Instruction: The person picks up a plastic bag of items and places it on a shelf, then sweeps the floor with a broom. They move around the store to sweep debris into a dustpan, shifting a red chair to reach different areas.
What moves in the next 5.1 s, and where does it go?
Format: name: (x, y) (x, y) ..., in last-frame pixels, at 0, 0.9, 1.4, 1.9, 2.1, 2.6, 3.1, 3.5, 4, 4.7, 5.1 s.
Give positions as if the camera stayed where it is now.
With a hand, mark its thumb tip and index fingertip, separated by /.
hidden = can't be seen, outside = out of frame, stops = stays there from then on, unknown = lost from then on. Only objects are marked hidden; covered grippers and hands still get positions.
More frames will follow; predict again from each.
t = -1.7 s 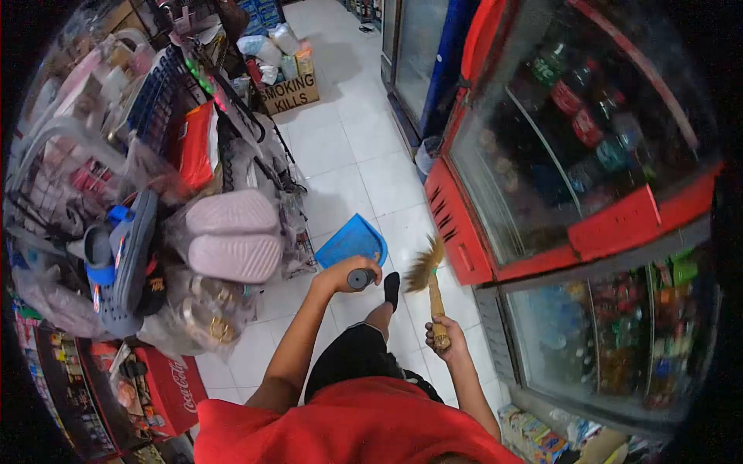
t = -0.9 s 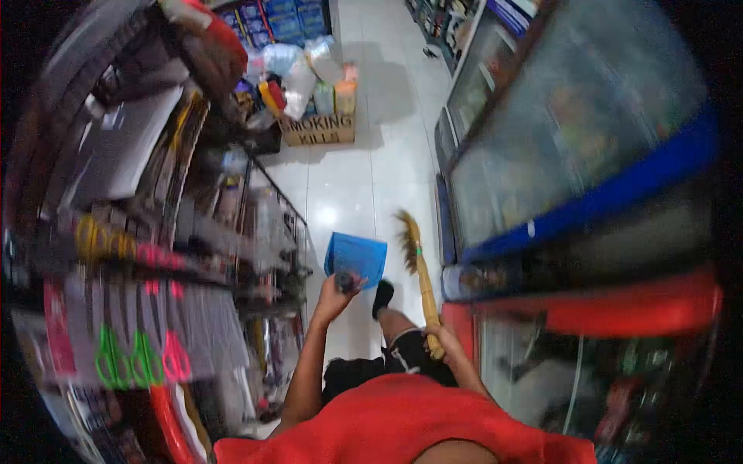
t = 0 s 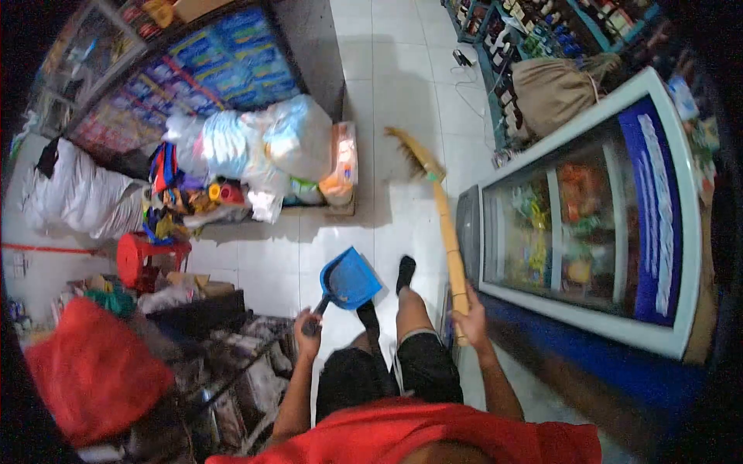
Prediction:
blue dustpan with long black handle: (349, 281) (368, 248) (365, 234) (352, 246) (348, 249) (339, 271) (335, 276) stops
straw broom with yellow handle: (443, 209) (390, 126) (417, 84) (394, 185) (426, 150) (396, 216) (405, 231) (382, 261) (375, 258) (404, 176) (395, 247)
left hand: (319, 324)/(317, 317) (356, 263)/(350, 258) (357, 245)/(352, 240) (341, 264)/(335, 261) (334, 271)/(328, 267) (314, 310)/(310, 306) (306, 308)/(304, 302) (309, 307)/(306, 303) (309, 307)/(307, 303) (312, 309)/(309, 304) (304, 315)/(301, 312)
right hand: (452, 307)/(465, 281) (405, 159)/(410, 153) (436, 108)/(439, 107) (426, 217)/(429, 212) (466, 193)/(468, 193) (410, 248)/(410, 252) (417, 264)/(417, 271) (425, 314)/(427, 307) (394, 289)/(397, 292) (411, 194)/(413, 194) (433, 294)/(436, 290)

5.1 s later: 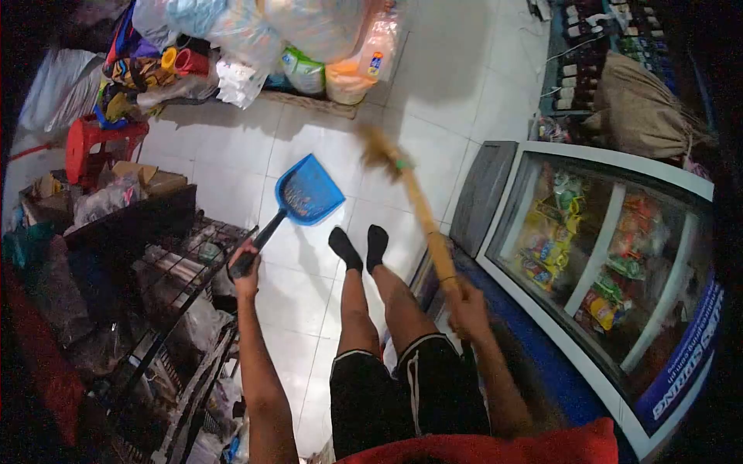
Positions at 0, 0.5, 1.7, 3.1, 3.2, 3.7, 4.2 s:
blue dustpan with long black handle: (308, 193) (288, 226) (285, 264) (270, 270) (268, 263) stops
straw broom with yellow handle: (414, 191) (398, 236) (371, 208) (265, 252) (254, 221) (154, 149) (70, 152)
left hand: (258, 257)/(255, 253) (248, 318)/(243, 315) (255, 341)/(248, 340) (242, 335)/(237, 331) (208, 338)/(208, 335) (154, 372)/(156, 366) (161, 387)/(169, 384)
right hand: (450, 279)/(451, 270) (395, 276)/(393, 277) (374, 231)/(374, 233) (334, 328)/(343, 315) (332, 300)/(342, 281) (196, 155)/(213, 146) (88, 136)/(94, 129)

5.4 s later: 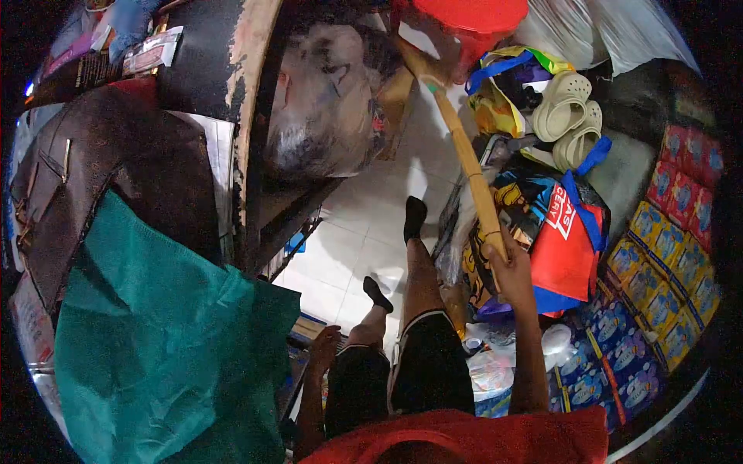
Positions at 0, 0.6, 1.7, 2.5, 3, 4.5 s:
straw broom with yellow handle: (449, 118) (448, 114) (435, 178) (390, 318) (366, 314) (353, 300)
left hand: (339, 338)/(339, 329) (333, 336)/(332, 326) (315, 341)/(315, 334) (292, 366)/(293, 363) (296, 371)/(299, 367) (223, 324)/(217, 316)
right hand: (493, 242)/(500, 219) (473, 201)/(483, 182) (449, 230)/(458, 220) (390, 352)/(399, 343) (372, 344)/(379, 335) (368, 338)/(375, 332)

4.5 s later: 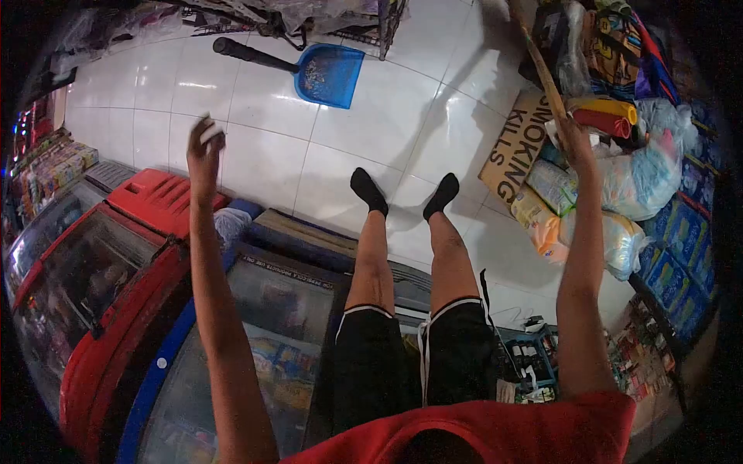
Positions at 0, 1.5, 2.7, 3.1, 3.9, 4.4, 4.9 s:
blue dustpan with long black handle: (325, 75) (231, 87) (208, 119) (213, 101) (184, 129) (227, 211) (262, 264)
straw broom with yellow handle: (532, 49) (379, 113) (292, 75) (286, 112) (208, 125) (267, 190) (309, 174)
left hand: (221, 137)/(211, 119) (180, 288)/(184, 281) (204, 306)/(205, 299) (201, 298)/(203, 291) (199, 321)/(199, 313) (242, 348)/(240, 335) (248, 356)/(245, 348)
right hand: (551, 124)/(549, 123) (392, 142)/(386, 148) (280, 109)/(292, 105) (350, 182)/(359, 160) (273, 137)/(263, 157) (379, 207)/(388, 192) (322, 149)/(331, 153)

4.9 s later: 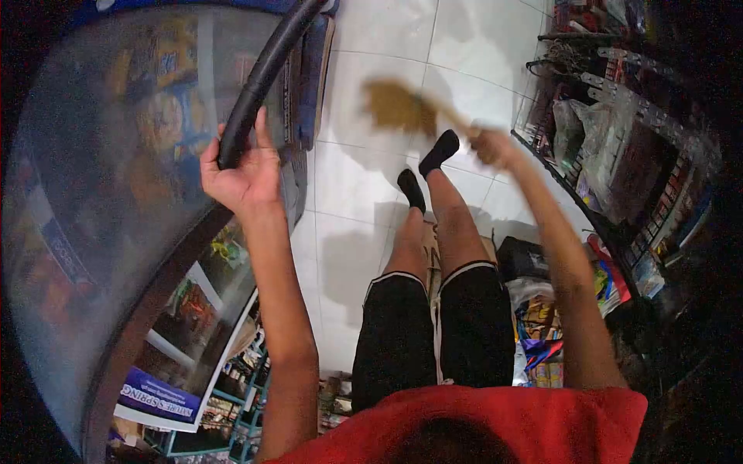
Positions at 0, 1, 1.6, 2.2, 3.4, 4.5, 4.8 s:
straw broom with yellow handle: (441, 114) outside outside outside hidden hidden hidden
left hand: (212, 142)/(221, 127) (168, 23)/(183, 9) unknown
right hand: (475, 136)/(468, 140) outside outside outside unknown

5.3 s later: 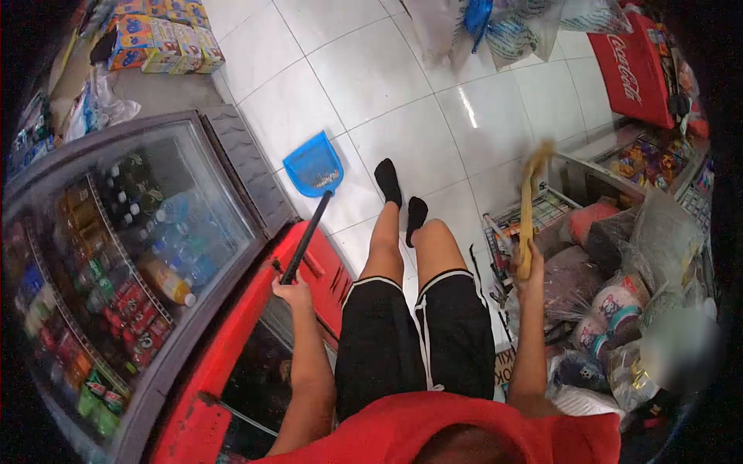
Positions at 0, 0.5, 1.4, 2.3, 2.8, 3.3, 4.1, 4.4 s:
blue dustpan with long black handle: (313, 168) (308, 175) (536, 133) hidden hidden hidden hidden hidden
straw broom with yellow handle: (527, 197) (402, 96) (642, 116) hidden hidden hidden hidden hidden
left hand: (288, 271)/(280, 271) (262, 242)/(272, 239) (585, 19)/(581, 23) unknown
right hand: (529, 238)/(521, 236) (445, 143)/(432, 148) (634, 108)/(631, 109) unknown

